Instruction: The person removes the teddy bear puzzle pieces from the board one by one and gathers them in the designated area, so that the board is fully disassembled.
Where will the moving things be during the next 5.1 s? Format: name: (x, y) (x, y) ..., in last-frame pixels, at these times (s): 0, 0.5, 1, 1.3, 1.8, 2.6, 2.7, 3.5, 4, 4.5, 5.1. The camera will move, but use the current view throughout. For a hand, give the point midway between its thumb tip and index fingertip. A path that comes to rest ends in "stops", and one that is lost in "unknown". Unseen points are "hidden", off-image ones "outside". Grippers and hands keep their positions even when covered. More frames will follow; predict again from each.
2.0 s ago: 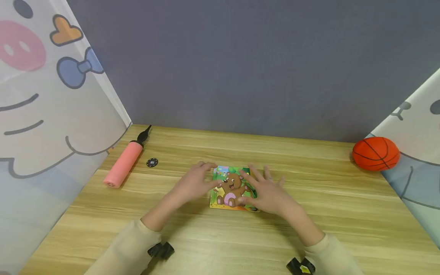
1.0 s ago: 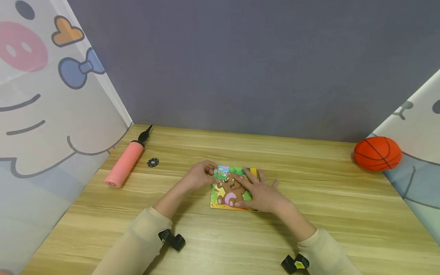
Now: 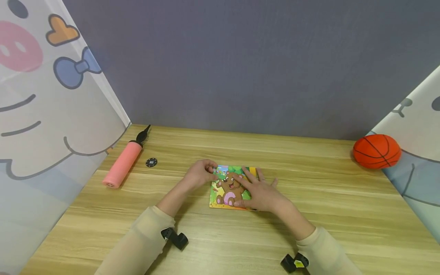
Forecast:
puzzle piece with blue sky and green bushes: (220, 171) (221, 170) (220, 170) (220, 170) (217, 171) (208, 171) (206, 171) (185, 171) (175, 171) (167, 171) (165, 171)
left hand: (217, 175) (217, 173) (218, 171) (217, 170) (214, 171) (203, 170) (201, 170) (178, 168) (167, 168) (159, 168) (157, 167)

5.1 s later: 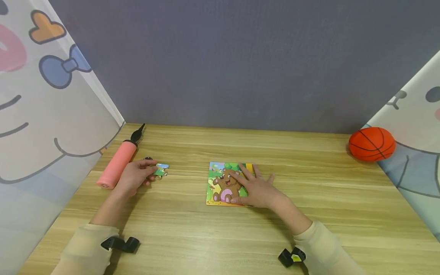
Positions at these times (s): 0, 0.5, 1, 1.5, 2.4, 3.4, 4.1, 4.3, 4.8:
left hand: (153, 167) (153, 168) (165, 166) (183, 168) (208, 169) (223, 172) stops

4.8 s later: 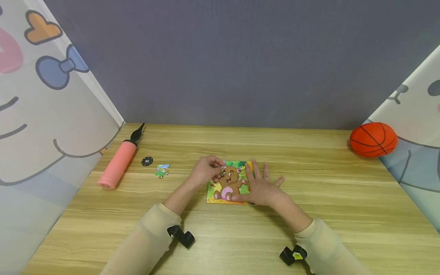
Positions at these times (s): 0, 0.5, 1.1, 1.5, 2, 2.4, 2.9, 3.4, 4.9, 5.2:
puzzle piece with bear's forehead and treetops: (232, 167) (230, 166) (225, 166) (217, 168) (206, 168) (197, 167) (187, 167) (181, 167) hidden (179, 168)
left hand: (224, 171) (222, 170) (217, 170) (208, 170) (196, 170) (187, 169) (175, 169) (169, 167) (192, 170) (204, 172)

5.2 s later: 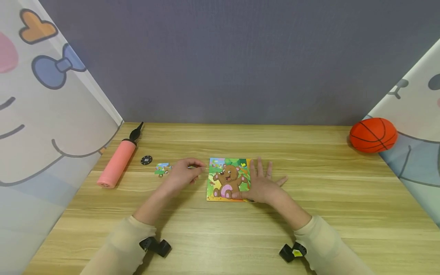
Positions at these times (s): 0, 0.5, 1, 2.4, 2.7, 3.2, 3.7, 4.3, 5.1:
green puzzle piece with yellow butterfly and orange edge: (244, 165) (244, 165) (244, 165) (244, 165) (244, 165) (244, 165) (244, 165) (243, 165) (226, 161)
left hand: (203, 170) (219, 172) (228, 171) (239, 169) (239, 168) (239, 167) (240, 166) (238, 166) (220, 161)

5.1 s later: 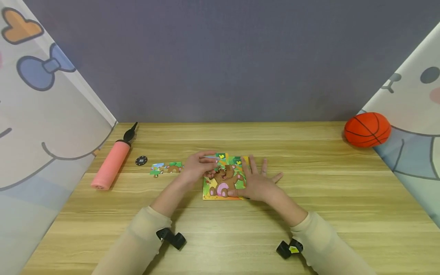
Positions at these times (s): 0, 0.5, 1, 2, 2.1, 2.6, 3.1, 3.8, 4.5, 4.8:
green puzzle piece with yellow butterfly and orange edge: (222, 160) (214, 157) (206, 159) (193, 165) stops
left hand: (216, 160) (208, 158) (199, 159) (184, 165) (184, 165) (184, 165) (200, 173) (208, 178) stops

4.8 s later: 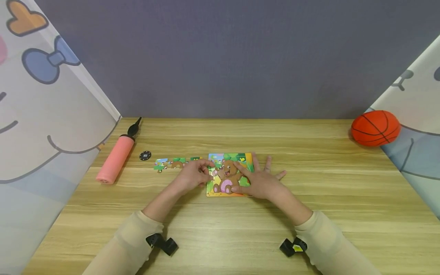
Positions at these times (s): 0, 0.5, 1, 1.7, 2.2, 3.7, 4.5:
yellow-green puzzle piece with bear's paw: (217, 173) (216, 172) (216, 172) (211, 170) (199, 169) (172, 178) (158, 180)
left hand: (213, 175) (212, 172) (211, 170) (202, 167) (192, 167) (162, 176) (147, 178)

